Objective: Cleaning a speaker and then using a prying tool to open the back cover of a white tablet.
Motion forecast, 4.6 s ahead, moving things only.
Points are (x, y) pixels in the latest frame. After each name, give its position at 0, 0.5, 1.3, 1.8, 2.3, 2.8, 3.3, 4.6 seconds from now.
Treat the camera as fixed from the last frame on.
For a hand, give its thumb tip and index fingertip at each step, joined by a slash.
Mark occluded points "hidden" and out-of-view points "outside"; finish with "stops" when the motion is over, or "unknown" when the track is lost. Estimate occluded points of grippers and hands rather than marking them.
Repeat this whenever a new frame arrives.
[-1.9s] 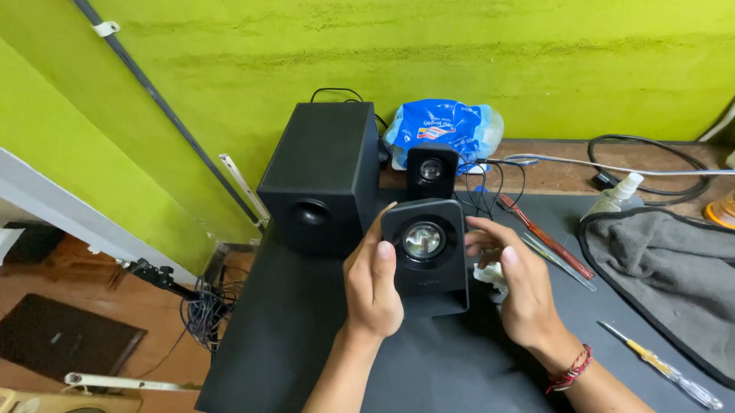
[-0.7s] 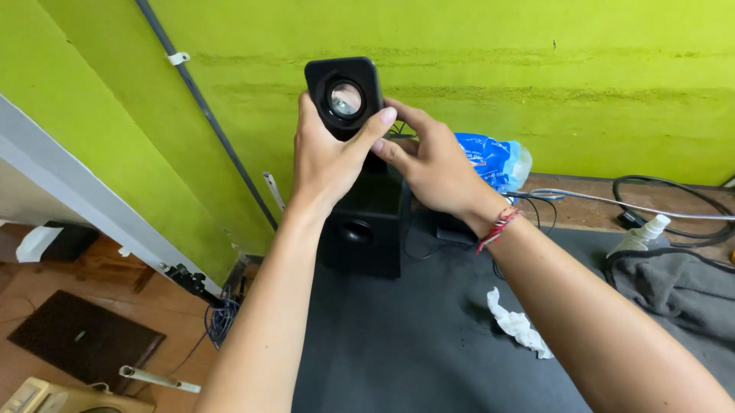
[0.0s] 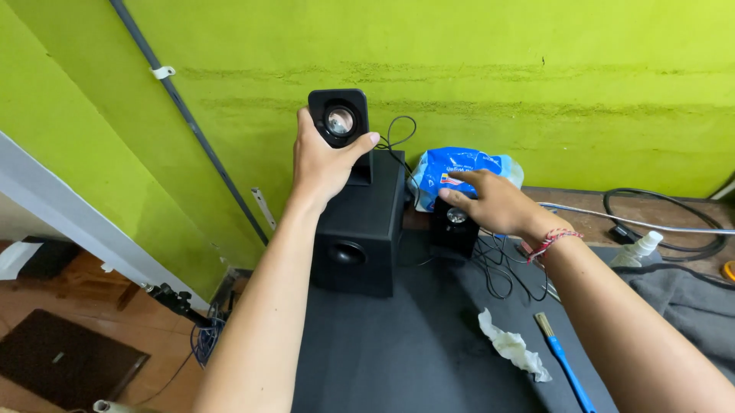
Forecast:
small black satellite speaker: (342, 132) (346, 126) (346, 107) stops
small black satellite speaker: (455, 227) (458, 221) (390, 138) (321, 170) (317, 170) (320, 169) (314, 168) (332, 167)
thin black speaker cable: (502, 268) (502, 268) (502, 268) (502, 268) (502, 268) (452, 272) (459, 267) (463, 263)
left hand: (376, 139)/(326, 115) (381, 139)/(330, 111) (286, 116)/(294, 112) (281, 129)/(298, 135) (275, 136)/(288, 137) (351, 167)/(287, 116) (335, 166)/(275, 108) (364, 166)/(299, 110)
right hand: (438, 188)/(448, 176) (462, 178)/(451, 172) (408, 59)/(402, 80) (313, 107)/(310, 108) (302, 119)/(303, 107) (391, 136)/(388, 146) (379, 151)/(382, 151) (427, 160)/(425, 182)

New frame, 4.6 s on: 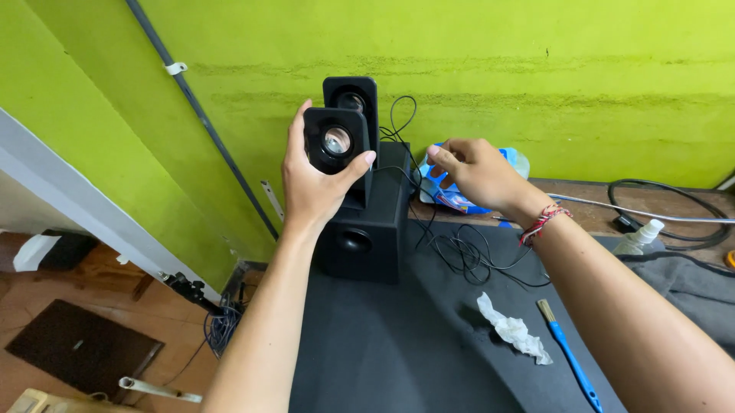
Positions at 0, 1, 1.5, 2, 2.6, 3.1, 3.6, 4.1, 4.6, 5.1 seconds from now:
thin black speaker cable: (466, 250) (467, 249) (467, 249) (467, 249) (467, 249) (467, 249) (466, 243) (473, 267) (425, 299) (382, 291)
left hand: (370, 155)/(307, 102) (309, 187)/(318, 180) (291, 208)/(310, 192) (287, 214)/(308, 197) (337, 289)/(333, 266) (485, 302)/(485, 268) (474, 286)/(482, 270) (470, 274)/(474, 277) (409, 285)/(406, 269) (339, 311)/(343, 280)
right hand: (430, 149)/(429, 170) (376, 207)/(381, 175) (372, 223)/(370, 211) (326, 238)/(319, 234) (464, 316)/(468, 292) (525, 280)/(537, 260) (515, 272)/(520, 270) (490, 277)/(493, 269) (450, 315)/(421, 273) (376, 296)/(372, 291)

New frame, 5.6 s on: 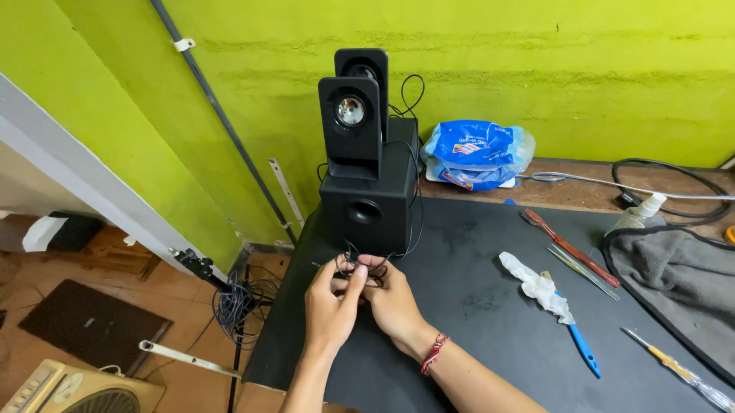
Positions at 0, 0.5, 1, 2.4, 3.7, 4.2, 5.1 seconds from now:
crumpled white wipe: (537, 288) (537, 288) (515, 266) (370, 254) (372, 222) (381, 219) (324, 214)
thin black speaker cable: (361, 271) (340, 280) (352, 284) stops
left hand: (346, 270)/(353, 257) (330, 272)/(329, 264) (311, 239)/(320, 229) (311, 223)/(327, 226) (310, 223)/(329, 228) (310, 223)/(329, 228) (298, 222)/(328, 221)
right hand: (359, 282)/(357, 261) (399, 277)/(406, 271) (535, 300)/(508, 270) (384, 269)/(380, 261) (382, 236)/(374, 228) (389, 229)/(384, 222) (329, 221)/(323, 218)

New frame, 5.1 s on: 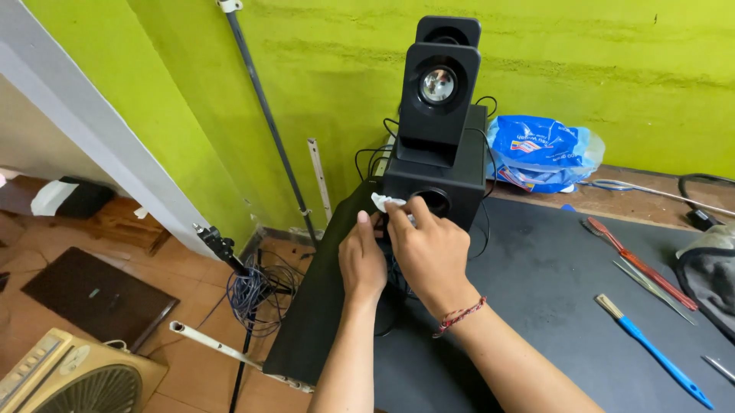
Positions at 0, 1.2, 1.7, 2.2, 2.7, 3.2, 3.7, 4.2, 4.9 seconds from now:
crumpled white wipe: (387, 203) (430, 247) (403, 183) (405, 243) (527, 238) (531, 243) (531, 243) (559, 248) (609, 279)
left hand: (359, 209)/(384, 211) (380, 222)/(389, 223) (377, 223)/(389, 222) (376, 224)/(385, 224) (376, 214)/(381, 217) (464, 238)/(451, 217) (518, 280)/(504, 292) (561, 253)/(566, 246) (611, 228)/(606, 233)
right hand: (397, 211)/(390, 207) (448, 257)/(443, 256) (421, 201)/(411, 192) (418, 261)/(414, 255) (551, 267)/(543, 253) (573, 312)/(562, 303) (595, 313)/(579, 303) (612, 310)/(594, 300) (611, 286)/(626, 274)

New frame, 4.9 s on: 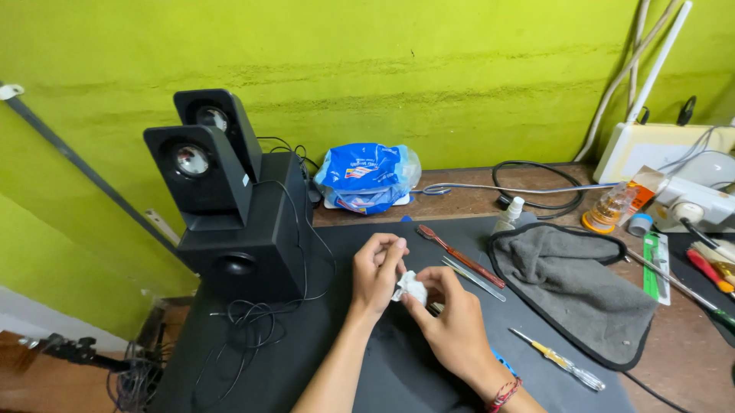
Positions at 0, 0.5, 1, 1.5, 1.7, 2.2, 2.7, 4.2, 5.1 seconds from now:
crumpled white wipe: (410, 289) (453, 176) (481, 192) stops
blue-handled brush: (501, 360) (501, 360) (501, 360) (501, 360) (501, 360) (441, 284) (447, 241) (460, 251) (460, 251)
red toothbrush: (461, 256) (461, 256) (461, 256) (461, 256) (452, 250) (459, 238) (452, 233) (472, 253) (472, 253)
left hand: (402, 243)/(403, 247) (381, 235)/(397, 237) (378, 232)/(394, 235) (398, 241)/(404, 243) (427, 267)/(428, 259) (434, 287)/(421, 281) (395, 251)/(386, 237) (277, 252)/(159, 240) (220, 204)/(104, 189)
right hand: (406, 298)/(417, 282) (446, 190)/(447, 180) (414, 216)/(417, 205) (438, 250)/(438, 251) (456, 259)/(454, 247) (449, 260)/(453, 250) (455, 256)/(458, 251) (388, 292)/(393, 295) (389, 289)/(392, 295)

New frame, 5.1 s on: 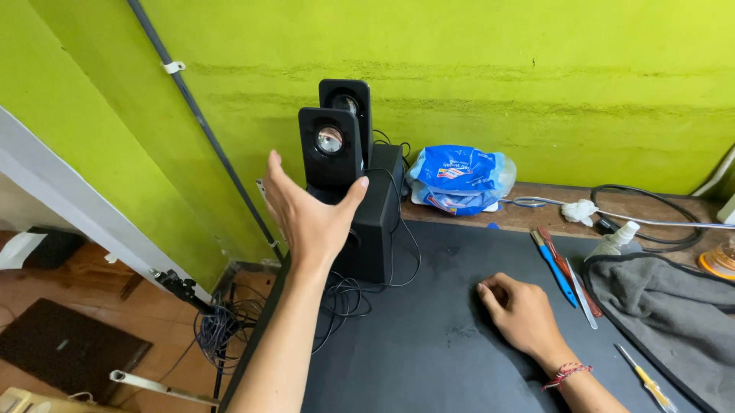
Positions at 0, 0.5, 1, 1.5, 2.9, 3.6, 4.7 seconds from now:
blue wet wipes pack: (461, 179) (461, 179) (461, 179) (461, 179) (461, 179) (466, 167) (494, 145)
white tablet: (456, 205) (456, 205) (456, 205) (456, 205) (456, 205) (448, 196) (509, 184)
left hand: (360, 181)/(271, 154) (369, 170)/(291, 141) (362, 41)/(352, 77) (368, 58)/(350, 46) (452, 238)/(451, 233) (453, 238)/(454, 234) (438, 231)/(459, 241)
right hand: (482, 289)/(484, 296) (483, 288)/(484, 295) (486, 283)/(485, 293) (486, 282)/(486, 292) (450, 218)/(449, 210) (470, 203)/(455, 188) (542, 168)/(531, 161)

